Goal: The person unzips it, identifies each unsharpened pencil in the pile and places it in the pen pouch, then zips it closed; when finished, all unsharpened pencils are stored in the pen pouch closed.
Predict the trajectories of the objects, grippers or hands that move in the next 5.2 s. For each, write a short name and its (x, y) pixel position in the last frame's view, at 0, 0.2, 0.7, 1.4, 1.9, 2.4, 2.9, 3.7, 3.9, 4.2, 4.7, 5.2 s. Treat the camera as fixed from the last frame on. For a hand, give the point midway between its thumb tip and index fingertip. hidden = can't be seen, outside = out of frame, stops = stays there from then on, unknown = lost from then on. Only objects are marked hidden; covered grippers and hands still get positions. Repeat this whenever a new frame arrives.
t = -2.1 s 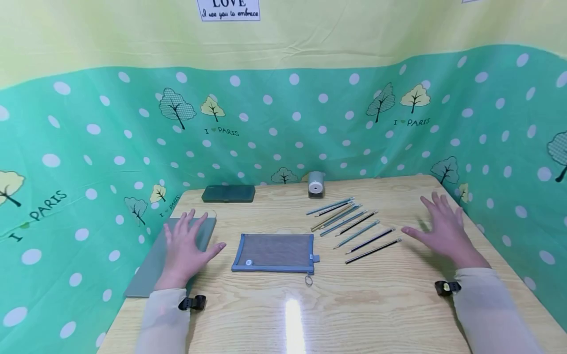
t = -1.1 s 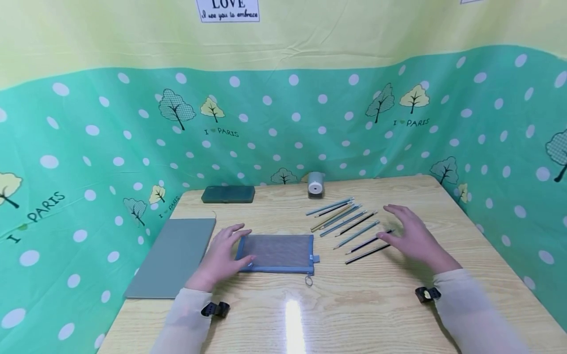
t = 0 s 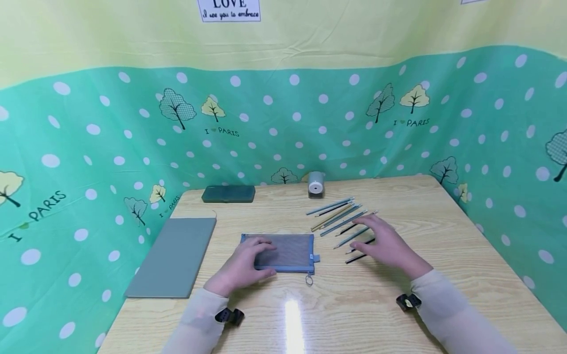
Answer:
blue mesh zipper pen pouch: (276, 253) (276, 253) (276, 253) (277, 251) (277, 249) (278, 245) (276, 244) (271, 240) stops
left hand: (272, 261) (275, 264) (277, 270) (276, 263) (275, 259) (272, 254) (268, 249) (278, 253) (283, 255) (289, 257) (295, 259) (288, 257)
right hand: (350, 233) (344, 237) (335, 248) (329, 253) (318, 252) (308, 251) (305, 250) (304, 246) (303, 247) (303, 249) stops

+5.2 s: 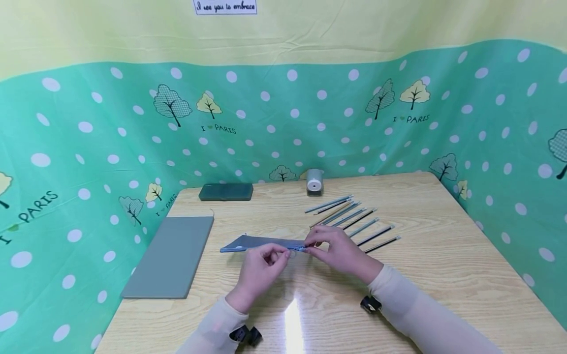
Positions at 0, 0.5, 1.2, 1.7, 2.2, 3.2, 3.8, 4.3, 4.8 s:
blue mesh zipper pen pouch: (266, 243) (267, 243) (272, 241) (274, 236) (275, 233) (271, 243) (271, 249) (272, 261) (272, 260)
left hand: (287, 257) (281, 255) (257, 248) (236, 245) (218, 243) (208, 248) (213, 259) (232, 259) (261, 267)
right hand: (300, 251) (301, 250) (308, 241) (311, 236) (316, 231) (312, 243) (311, 249) stops

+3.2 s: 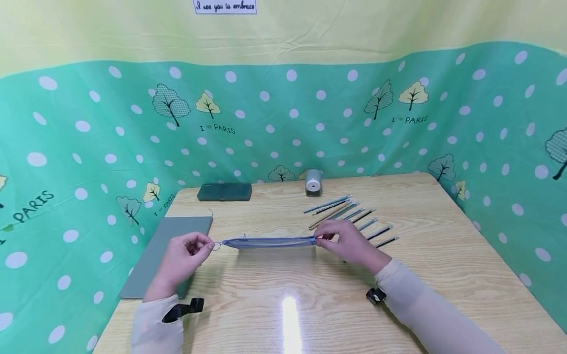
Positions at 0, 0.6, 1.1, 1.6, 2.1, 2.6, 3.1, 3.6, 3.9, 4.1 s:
blue mesh zipper pen pouch: (270, 243) (271, 249) (271, 261) (272, 260) (273, 258) (272, 261) stops
left hand: (206, 249) (211, 259) (231, 259) (260, 267) (270, 273) (269, 276) (270, 274) (267, 267) (266, 262) (266, 262)
right hand: (311, 243) (311, 249) (310, 252) (310, 252) (310, 254) (309, 256) (310, 255) (313, 244) (315, 242) (316, 240)

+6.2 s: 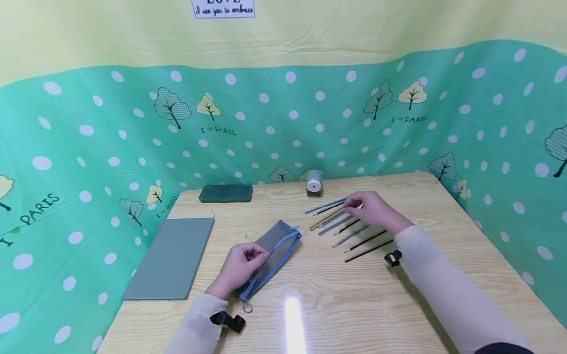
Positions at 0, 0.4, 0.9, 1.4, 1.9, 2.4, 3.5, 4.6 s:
teal unsharpened pencil: (328, 205) (328, 205) (328, 205) (328, 205) (326, 204) (326, 202) (332, 204) (308, 237)
right hand: (342, 211) (343, 203) (342, 198) (334, 199) (333, 201) (332, 201) (339, 202) (313, 233)

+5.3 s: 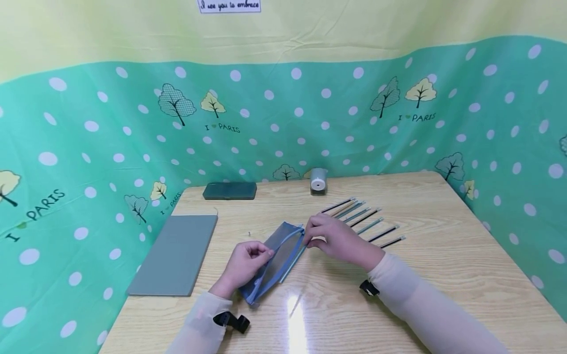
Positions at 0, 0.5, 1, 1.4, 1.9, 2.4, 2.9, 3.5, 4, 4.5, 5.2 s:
teal unsharpened pencil: (298, 256) (292, 267) (290, 272) (286, 272) (285, 274) (284, 277) (278, 273) hidden hidden hidden hidden
right hand: (303, 248) (297, 256) (293, 260) (293, 260) (293, 262) (294, 263) (295, 260) (298, 254) (310, 236) (326, 220) (330, 209)

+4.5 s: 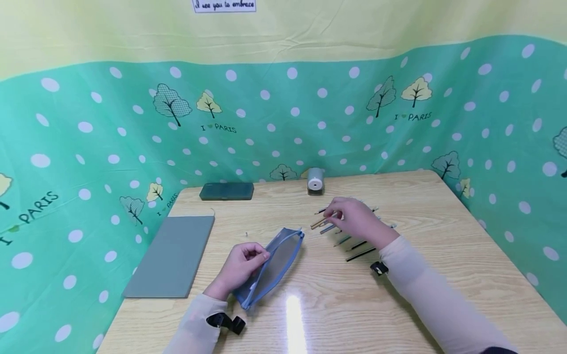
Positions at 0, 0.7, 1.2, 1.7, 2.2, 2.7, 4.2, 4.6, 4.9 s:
right hand: (323, 220) (327, 209) (330, 209) (329, 212) (329, 211) (330, 212) (330, 205) (329, 208) (328, 212)

